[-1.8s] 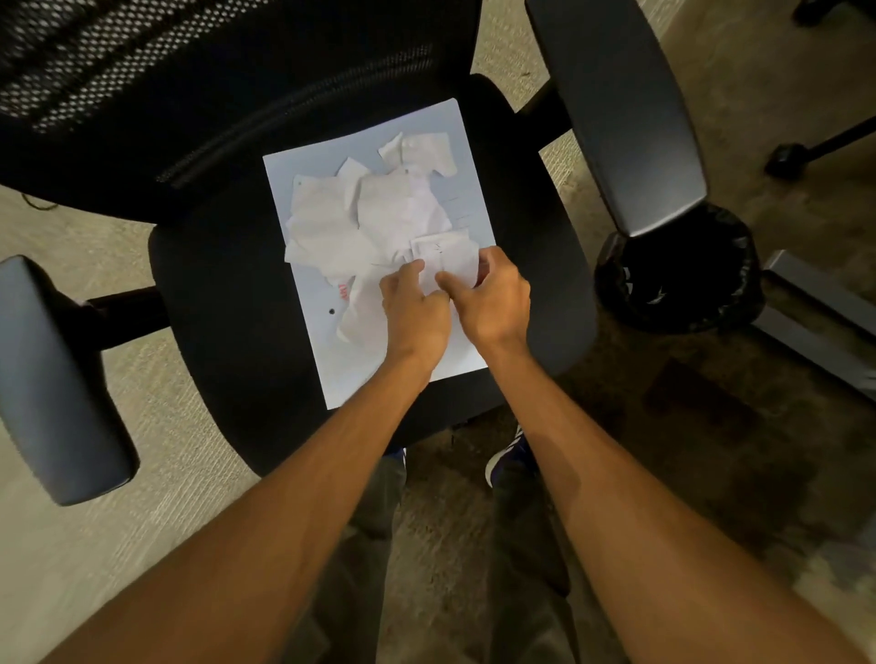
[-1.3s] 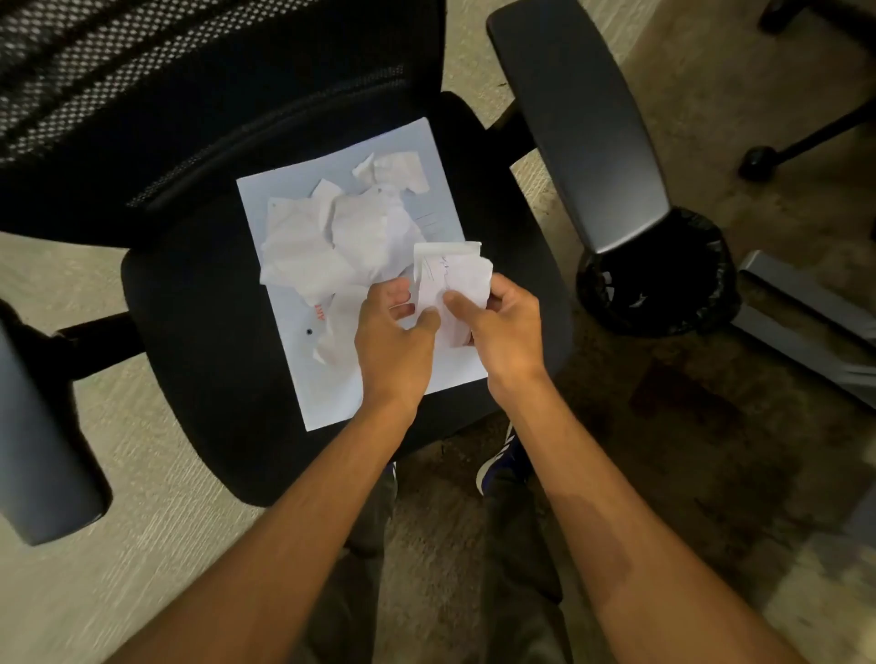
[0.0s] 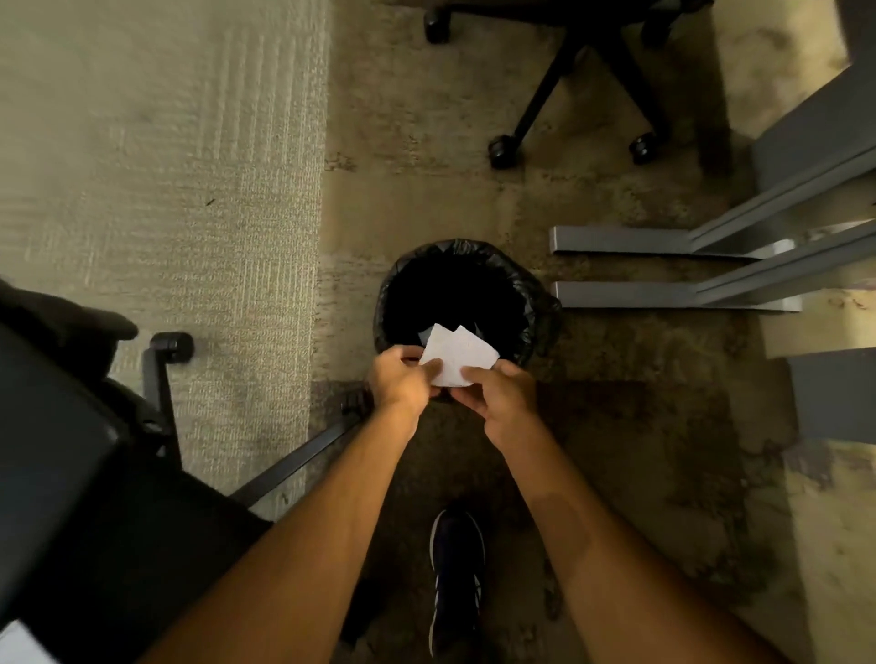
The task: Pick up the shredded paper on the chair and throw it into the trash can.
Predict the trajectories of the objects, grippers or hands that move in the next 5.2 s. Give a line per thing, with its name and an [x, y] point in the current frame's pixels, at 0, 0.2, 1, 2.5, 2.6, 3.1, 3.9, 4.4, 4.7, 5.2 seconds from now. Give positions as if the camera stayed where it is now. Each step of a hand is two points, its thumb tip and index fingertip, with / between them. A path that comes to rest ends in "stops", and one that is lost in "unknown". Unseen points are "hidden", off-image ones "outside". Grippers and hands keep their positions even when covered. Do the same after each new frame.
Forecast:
torn white paper scraps: [457, 356] [463, 339] [460, 325] [460, 325] [460, 325] [460, 325] [460, 325] [460, 325] hidden hidden
torn white paper scraps: outside outside outside outside outside outside [437, 404] [460, 358] [448, 329] [448, 329]
left hand: [438, 365]/[429, 357] [438, 326]/[432, 342] [408, 364]/[374, 331] outside outside outside [401, 451]/[366, 385] [439, 351]/[443, 352] [416, 317]/[425, 342] [389, 376]/[385, 362]
right hand: [460, 375]/[468, 365] [472, 354]/[470, 356] [449, 361]/[450, 355] outside outside outside [456, 453]/[455, 418] [470, 372]/[478, 360] [493, 340]/[497, 349] [454, 375]/[434, 379]

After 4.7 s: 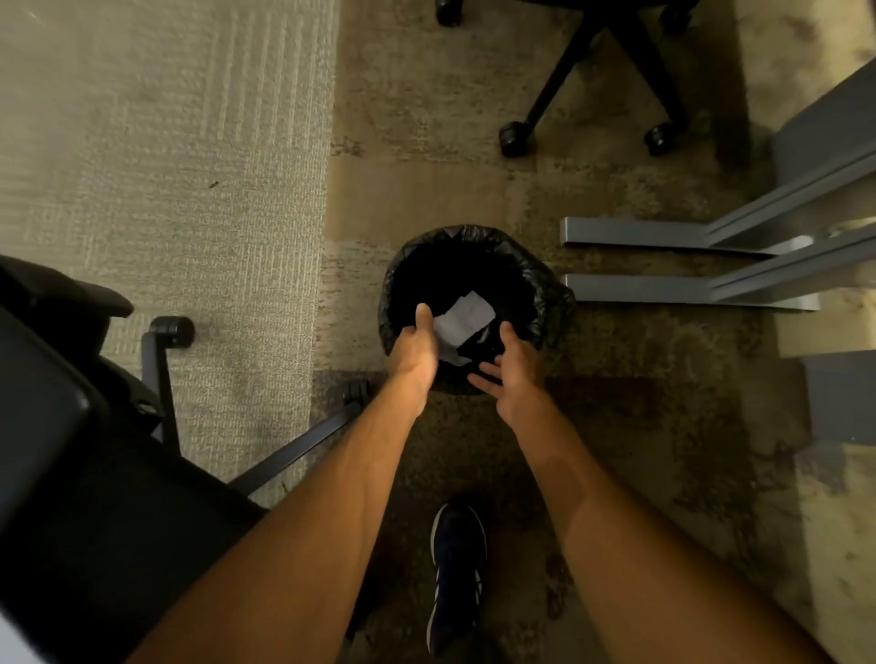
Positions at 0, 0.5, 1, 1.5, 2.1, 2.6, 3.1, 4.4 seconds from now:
torn white paper scraps: outside outside outside outside outside outside outside [454, 343]
left hand: [422, 303]/[431, 331] [394, 360]/[389, 346] outside outside outside outside unknown
right hand: [502, 329]/[505, 339] [463, 360]/[440, 365] outside outside outside outside outside [469, 357]/[480, 342]

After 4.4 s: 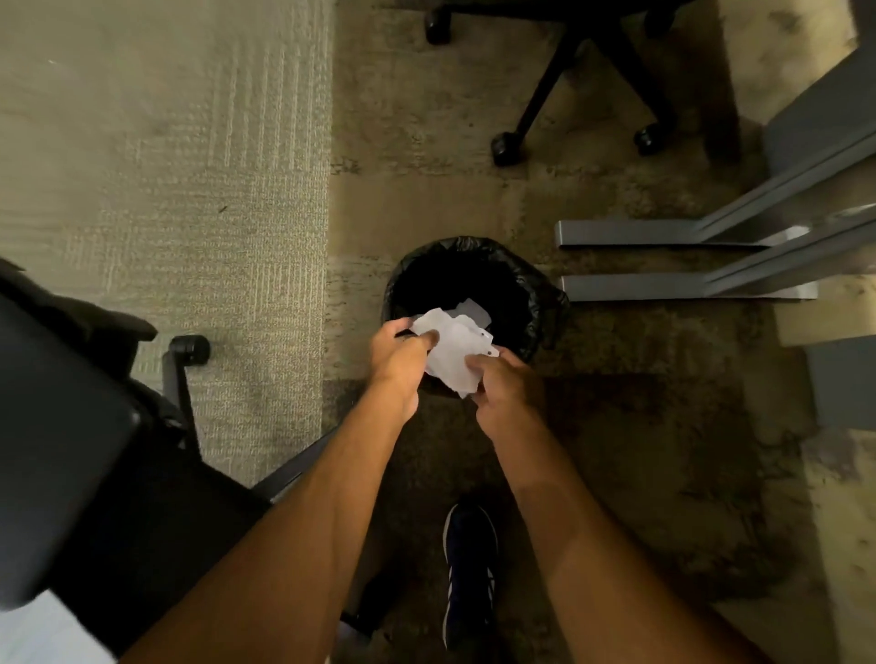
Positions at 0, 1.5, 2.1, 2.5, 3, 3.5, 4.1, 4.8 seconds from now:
torn white paper scraps: [453, 349] [451, 327] [451, 327] [451, 327] [451, 327] [451, 327] [451, 327] hidden
torn white paper scraps: outside outside outside outside outside [235, 584] [454, 363] [455, 322]
left hand: [436, 338]/[419, 323] outside/[30, 587] outside outside outside outside [434, 372]/[432, 346] [451, 338]/[447, 343]
right hand: [465, 363]/[476, 348] [146, 651]/[122, 638] outside outside outside outside [423, 381]/[441, 357] [483, 353]/[489, 346]

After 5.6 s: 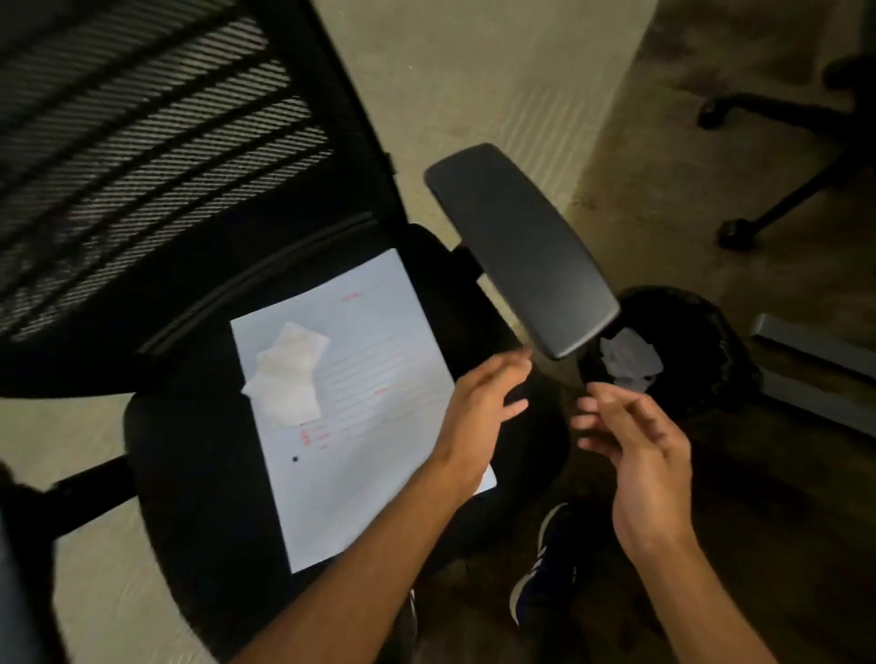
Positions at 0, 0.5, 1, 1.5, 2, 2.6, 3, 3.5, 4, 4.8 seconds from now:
torn white paper scraps: [286, 375] [286, 375] [310, 356] [312, 384] [438, 421] [615, 389] [633, 379] [647, 368] [639, 349] [639, 349]
left hand: [529, 364]/[541, 347] [249, 413]/[234, 403] [293, 392]/[255, 359] [293, 418]/[249, 382] [402, 424]/[399, 417] [632, 392]/[624, 385] [643, 384]/[641, 369] [664, 344]/[638, 356] [690, 356]/[657, 345] [341, 423]/[338, 402]
right hand: [606, 400]/[589, 389] [348, 362]/[364, 353] [280, 362]/[320, 340] [291, 410]/[318, 378] [435, 442]/[444, 425] [653, 412]/[661, 402] [669, 390]/[673, 391] [681, 379]/[676, 382] [697, 375]/[688, 373] [450, 388]/[454, 372]

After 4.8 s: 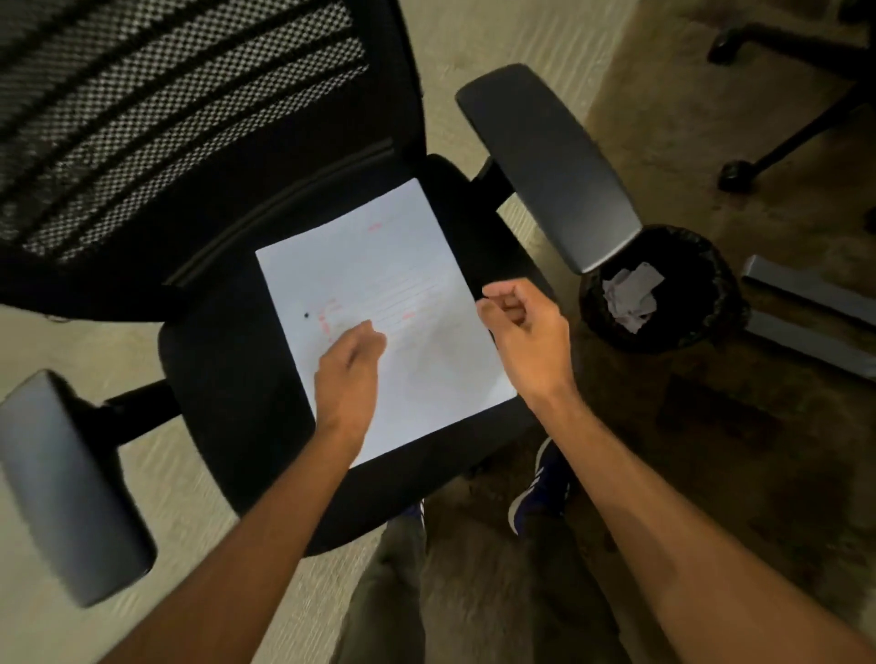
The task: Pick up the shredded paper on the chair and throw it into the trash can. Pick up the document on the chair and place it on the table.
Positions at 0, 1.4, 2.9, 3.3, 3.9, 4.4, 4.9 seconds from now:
pale blue document with red print: [383, 318] [470, 342] hidden hidden outside outside outside
left hand: [379, 339]/[373, 323] [155, 222]/[191, 224] unknown
right hand: [483, 304]/[485, 291] [791, 501]/[824, 478] unknown

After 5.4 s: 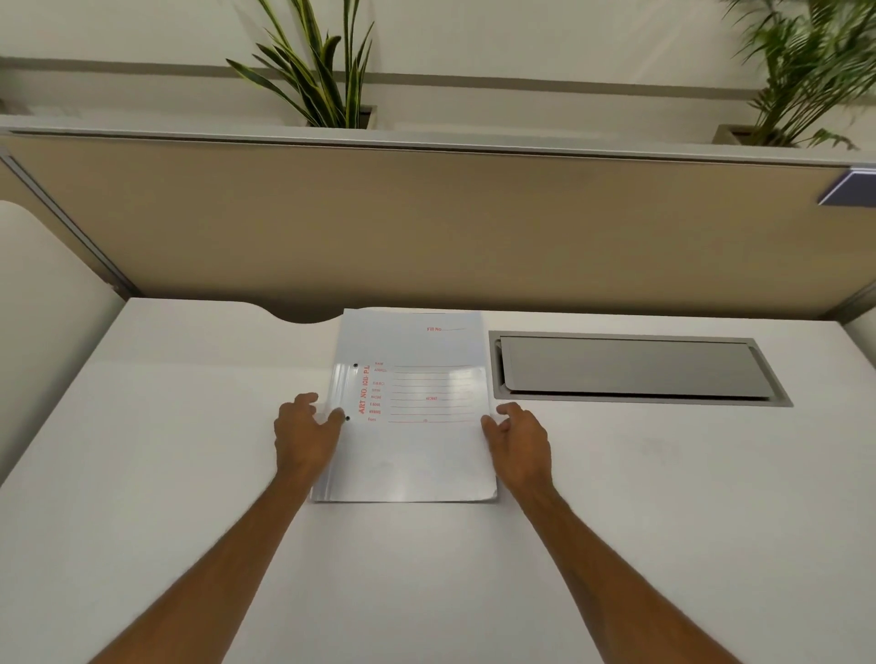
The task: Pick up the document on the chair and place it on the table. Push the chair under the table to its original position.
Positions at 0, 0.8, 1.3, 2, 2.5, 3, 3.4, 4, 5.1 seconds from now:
pale blue document with red print: [409, 404] [380, 397] stops
left hand: [341, 410]/[316, 398] outside/[338, 650] outside unknown
right hand: [487, 417]/[500, 410] [534, 648]/[540, 551] outside unknown

